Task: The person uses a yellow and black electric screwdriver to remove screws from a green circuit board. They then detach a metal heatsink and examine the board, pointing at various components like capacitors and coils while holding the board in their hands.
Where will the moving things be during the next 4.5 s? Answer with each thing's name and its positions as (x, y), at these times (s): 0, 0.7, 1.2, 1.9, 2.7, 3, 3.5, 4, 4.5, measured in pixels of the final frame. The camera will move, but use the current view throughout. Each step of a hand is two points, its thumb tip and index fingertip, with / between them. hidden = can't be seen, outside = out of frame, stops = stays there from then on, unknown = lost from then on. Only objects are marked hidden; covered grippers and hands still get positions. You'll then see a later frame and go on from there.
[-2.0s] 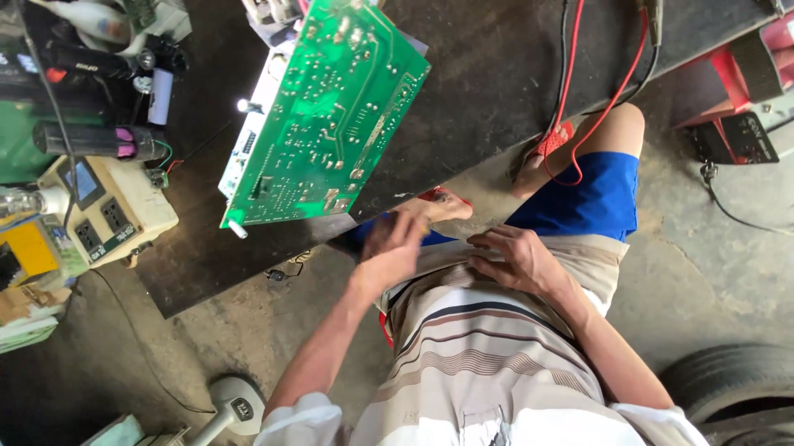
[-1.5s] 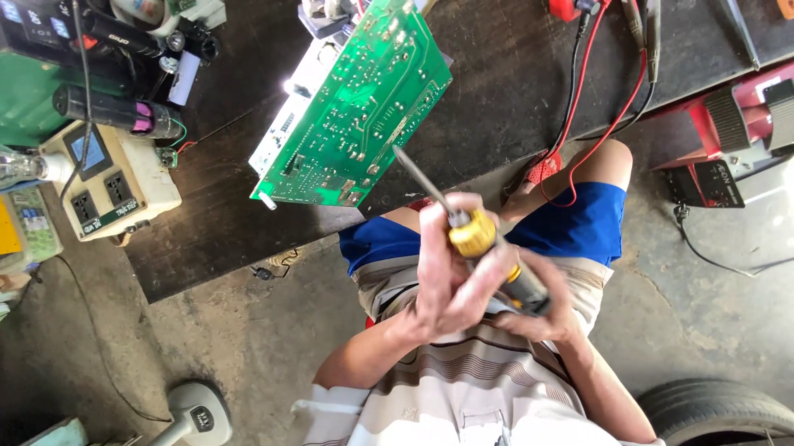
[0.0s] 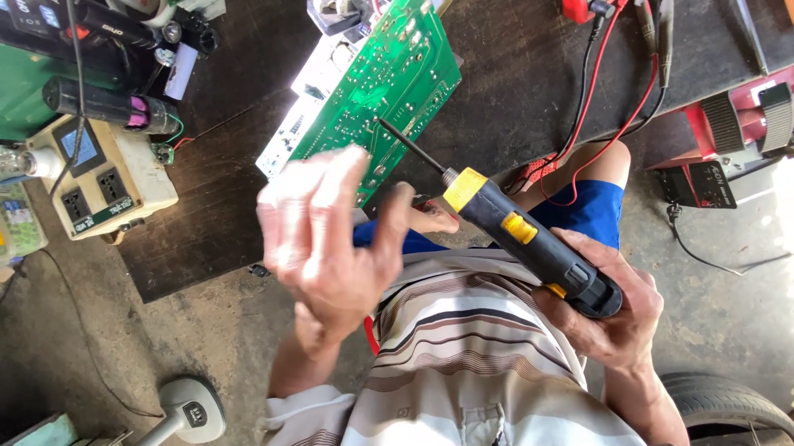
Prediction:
yellow and black electric screwdriver: (527, 242) (519, 244) (513, 246) (517, 246) (531, 241) (524, 245) (521, 248) (525, 243) (562, 236)
green circuit board: (378, 105) (385, 95) (386, 96) (384, 97) (368, 96) (371, 99) (385, 88) (395, 85) (387, 81)
left hand: (415, 186)/(364, 151) (400, 127)/(313, 91) (398, 128)/(311, 89) (394, 147)/(313, 86) (315, 103)/(329, 70) (314, 104)/(330, 71) (370, 112)/(363, 92) (368, 109)/(376, 120) (371, 98)/(381, 111)
right hand: (540, 295)/(563, 243) (533, 294)/(550, 244) (524, 301)/(551, 244) (544, 306)/(563, 236) (557, 278)/(583, 233) (550, 289)/(577, 239) (545, 292)/(566, 242) (546, 293)/(569, 239) (578, 291)/(601, 233)

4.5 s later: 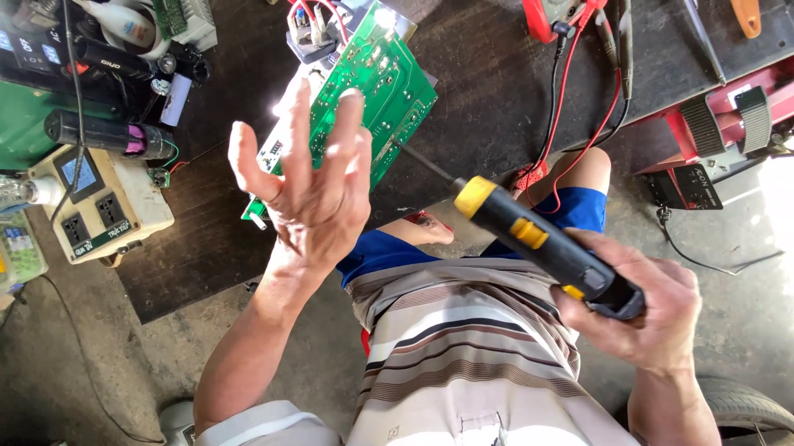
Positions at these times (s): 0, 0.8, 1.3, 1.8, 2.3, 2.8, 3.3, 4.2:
yellow and black electric screwdriver: (541, 243) (545, 198) (523, 210) (555, 187) (548, 197) (546, 194) (546, 194) (653, 228)
green circuit board: (366, 105) (395, 119) (394, 116) (389, 109) (386, 109) (395, 114) (342, 105) (345, 129)
left hand: (352, 121)/(362, 133) (370, 58)/(369, 38) (369, 54)/(363, 50) (364, 47)/(359, 41) (362, 46)/(352, 45) (366, 68)/(388, 45) (401, 78)/(401, 79) (490, 115)/(503, 82)
right hand: (558, 295)/(577, 238) (555, 250)/(579, 196) (541, 253)/(565, 206) (575, 236)/(595, 179) (564, 244)/(589, 189) (564, 240)/(582, 190) (563, 241)/(578, 193) (647, 278)/(681, 236)

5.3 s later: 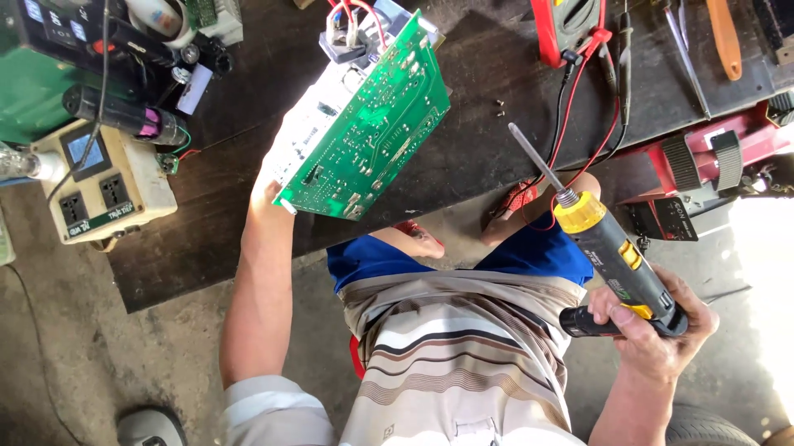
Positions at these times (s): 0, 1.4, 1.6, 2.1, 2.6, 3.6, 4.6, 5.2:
yellow and black electric screwdriver: (617, 260) (477, 230) (480, 229) (483, 221) stops
green circuit board: (370, 130) (387, 161) (386, 161) (384, 159) (386, 158) (386, 157) (391, 158) (398, 157)
left hand: (317, 128)/(303, 100) (354, 129)/(296, 56) (352, 134)/(294, 59) (349, 138)/(292, 60) (347, 134)/(293, 58) (339, 137)/(293, 62) (352, 143)/(376, 137) (371, 133)/(362, 152)
right hand: (614, 312)/(647, 269) (488, 266)/(492, 233) (492, 265)/(494, 230) (501, 254)/(495, 228) (497, 257)/(492, 229) (502, 258)/(508, 220) stops

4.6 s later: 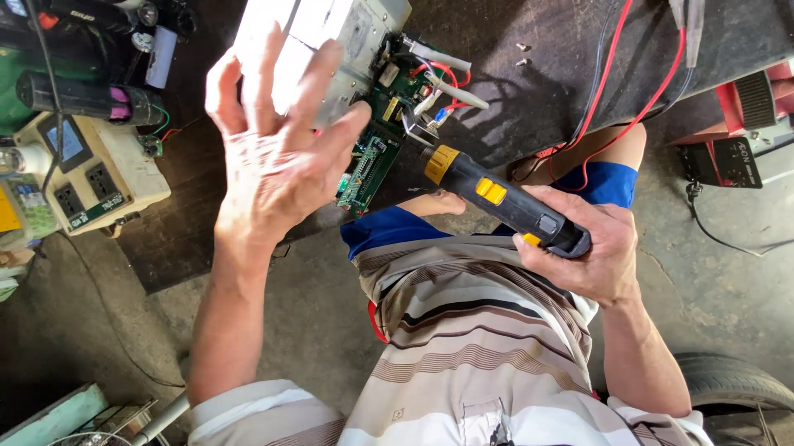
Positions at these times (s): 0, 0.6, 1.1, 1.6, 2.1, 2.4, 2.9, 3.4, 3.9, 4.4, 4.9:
yellow and black electric screwdriver: (502, 199) (502, 199) (504, 195) (523, 212) (649, 246) (636, 247) (637, 241) (664, 244) (662, 251) (628, 249) (579, 205)
green circuit board: (381, 134) (388, 133) (390, 133) (393, 134) (393, 130) (389, 130) (388, 127) (388, 129) (369, 141) (369, 141) (370, 105)
finned aluminium heatsink: (360, 30) (364, 18) (365, 15) (366, 15) (352, 21) stops
left hand: (335, 115)/(362, 108) (356, 102)/(347, 127) (358, 109)/(353, 118) (359, 101)/(359, 127) (339, 71)/(364, 95) (354, 103)/(360, 121) (351, 126)/(355, 120) (359, 109)/(355, 121) (514, 61)/(523, 82) (472, 77)/(512, 54) (431, 127)/(407, 135)
right hand: (519, 237)/(530, 194) (521, 236)/(529, 192) (523, 233)/(529, 191) (537, 253)/(552, 208) (649, 297)/(656, 260) (641, 296)/(641, 273) (641, 293)/(646, 253) (664, 294)/(659, 273) (666, 298)/(669, 261) (636, 296)/(642, 252) (587, 250)/(602, 207)

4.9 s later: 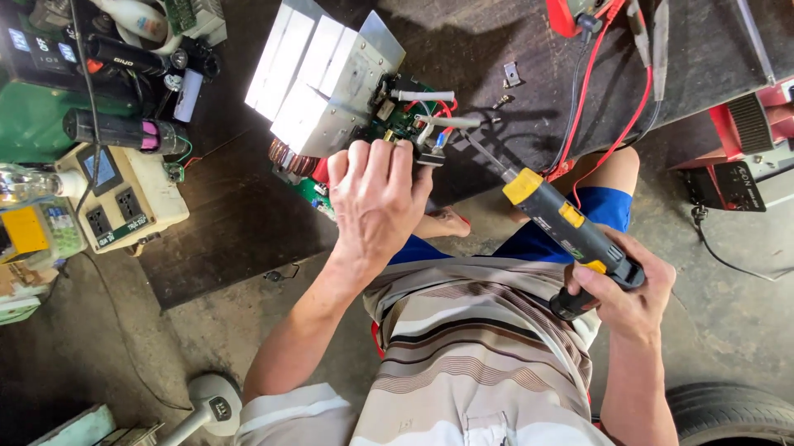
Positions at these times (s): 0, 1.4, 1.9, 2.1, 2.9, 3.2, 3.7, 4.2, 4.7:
yellow and black electric screwdriver: (567, 225) (512, 187) (518, 187) (516, 182) (512, 186) (511, 186) (513, 185) (520, 195) (558, 241)
green circuit board: (366, 136) (358, 151) (357, 149) (358, 149) (357, 155) (360, 152) stops
finned aluminium heatsink: (354, 64) (358, 59) (359, 58) (361, 59) (358, 56) (361, 48) (362, 40) outside outside
left hand: (422, 155)/(400, 162) (345, 33)/(360, 15) (344, 33)/(360, 27) (348, 34)/(362, 28) (352, 74)/(360, 18) (350, 62)/(354, 10) (354, 50)/(353, 15) outside outside
right hand: (575, 268)/(589, 227) (521, 229)/(528, 194) (532, 226)/(545, 186) (529, 220)/(534, 199) (523, 225)/(533, 191) (523, 228)/(530, 194) (526, 228)/(533, 191) (533, 242)/(537, 203) (567, 282)/(570, 244)

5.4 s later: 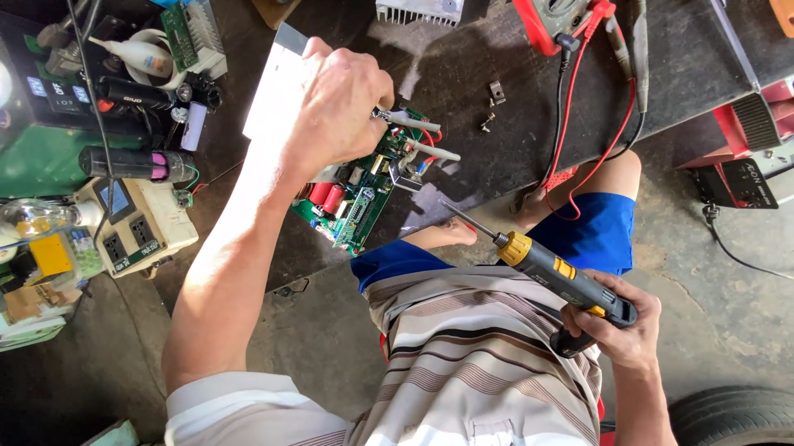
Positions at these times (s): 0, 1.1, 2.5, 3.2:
yellow and black electric screwdriver: (561, 278) (559, 287) (559, 299) (542, 296)
finned aluminium heatsink: (317, 152) (317, 152) outside outside
left hand: (367, 112)/(381, 108) (448, 90)/(465, 100) outside (397, 26)/outside
right hand: (577, 314)/(578, 276) (576, 325)/(585, 292) (575, 339)/(573, 299) (560, 334)/(566, 297)

